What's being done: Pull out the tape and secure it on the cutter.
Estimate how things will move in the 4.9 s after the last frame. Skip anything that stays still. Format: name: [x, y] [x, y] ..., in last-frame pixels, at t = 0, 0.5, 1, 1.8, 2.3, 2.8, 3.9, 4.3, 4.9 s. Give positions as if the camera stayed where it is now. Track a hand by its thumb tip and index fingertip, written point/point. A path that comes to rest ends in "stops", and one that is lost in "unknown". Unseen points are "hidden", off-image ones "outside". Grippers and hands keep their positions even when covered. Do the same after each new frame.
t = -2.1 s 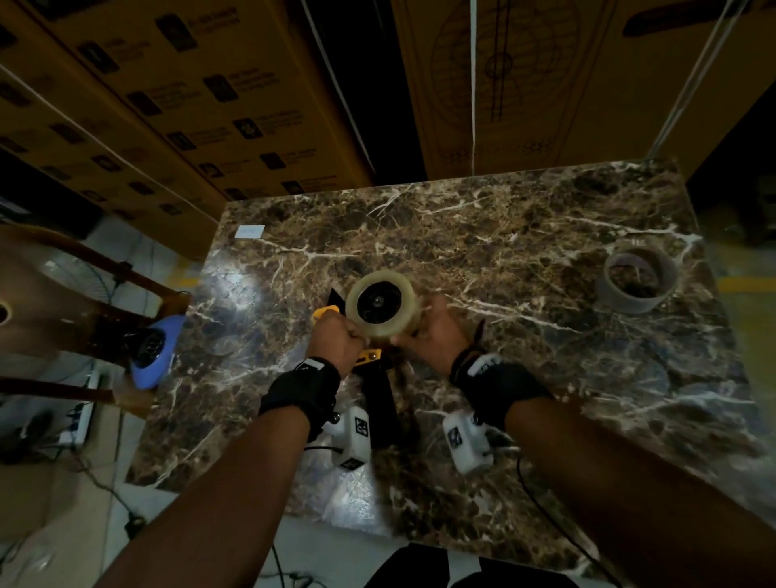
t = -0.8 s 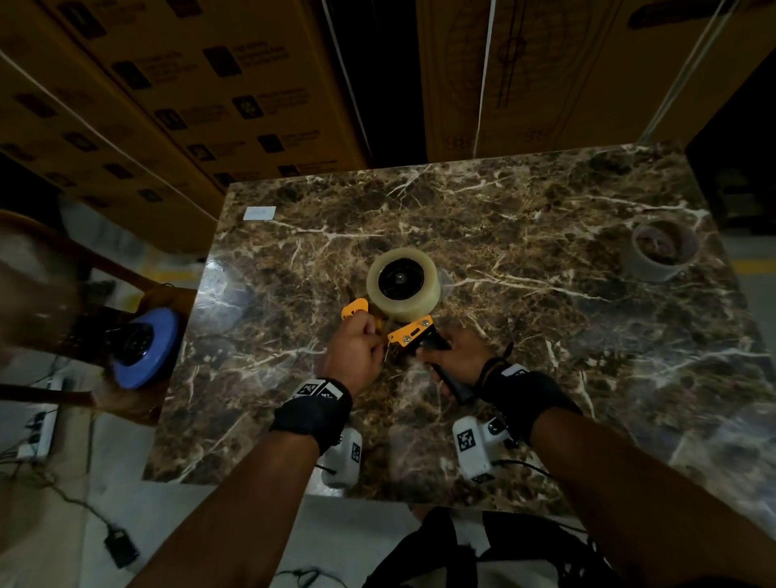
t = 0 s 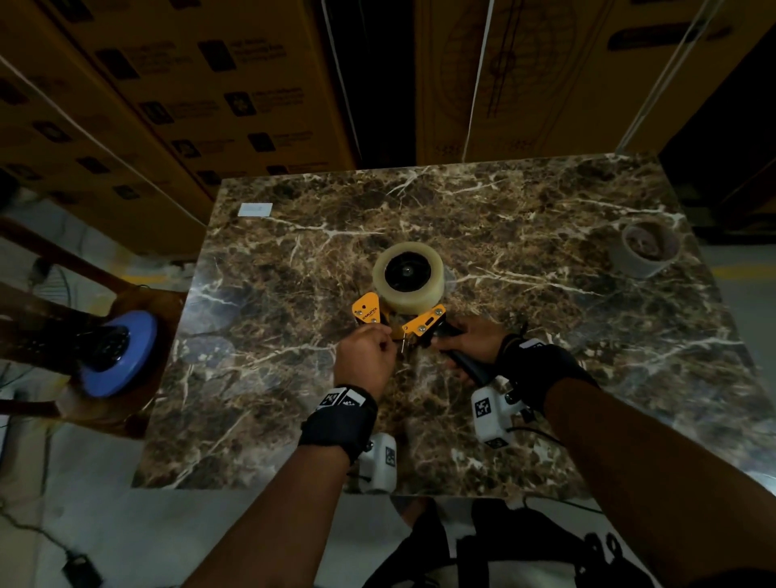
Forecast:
left hand: [388, 348]/[390, 351] [373, 358]/[373, 363] [380, 319]/[388, 311] [401, 309]/[397, 314] [408, 312]/[403, 312] [397, 319]/[408, 311] [389, 330]/[385, 330] [392, 321]/[392, 317] [398, 321]/[398, 328]
right hand: [434, 341]/[439, 344] [431, 343]/[438, 351] [451, 301]/[452, 313] [433, 305]/[428, 316] [429, 288]/[427, 311] [430, 283]/[423, 312] [422, 274]/[445, 287] [437, 323]/[433, 333] [428, 334]/[451, 361]

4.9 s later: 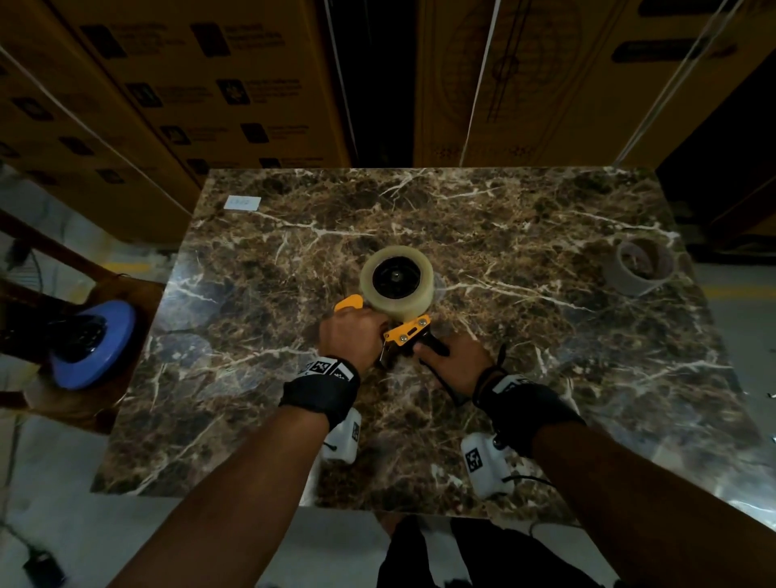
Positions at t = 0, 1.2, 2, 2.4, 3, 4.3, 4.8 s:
yellow and black tape dispenser with clear tape roll: [398, 312] [389, 313] [384, 313] [387, 310] [383, 307] [383, 307] [414, 309]
left hand: [383, 328]/[383, 335] [377, 360]/[368, 324] [329, 403]/[346, 337] [302, 365]/[330, 309] [312, 339]/[337, 299] [325, 324]/[334, 319] [349, 299]/[367, 298]
right hand: [414, 344]/[436, 373] [418, 336]/[429, 344] [422, 325]/[448, 343] [433, 318]/[432, 287] [413, 349]/[424, 291] [402, 336]/[422, 288] [431, 350]/[449, 310]

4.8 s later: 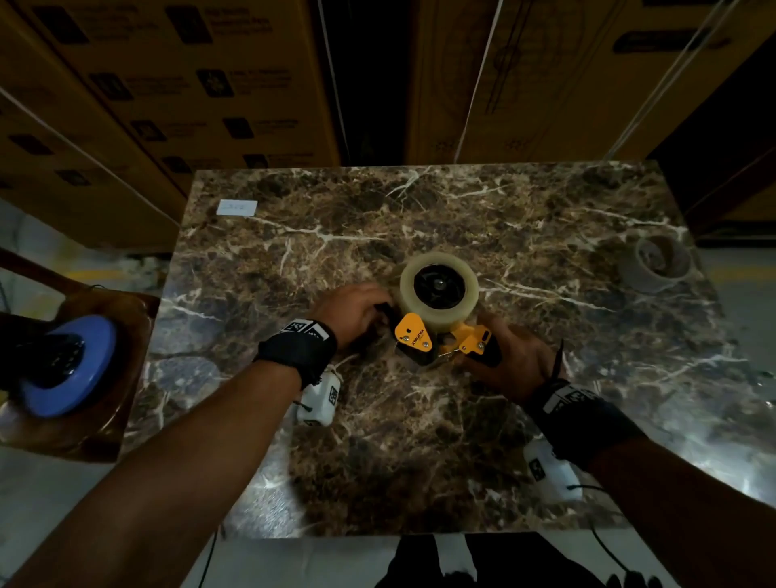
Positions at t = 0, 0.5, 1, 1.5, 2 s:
yellow and black tape dispenser with clear tape roll: [440, 320] [460, 301] [457, 295] stops
left hand: [369, 311]/[387, 309] [398, 261]/[401, 266] [418, 237]/[419, 243] [378, 254]/[394, 238] [352, 264]/[361, 245]
right hand: [460, 362]/[476, 318] [453, 342]/[479, 312] [448, 333]/[469, 298] [462, 363]/[484, 303] [462, 379]/[474, 330]

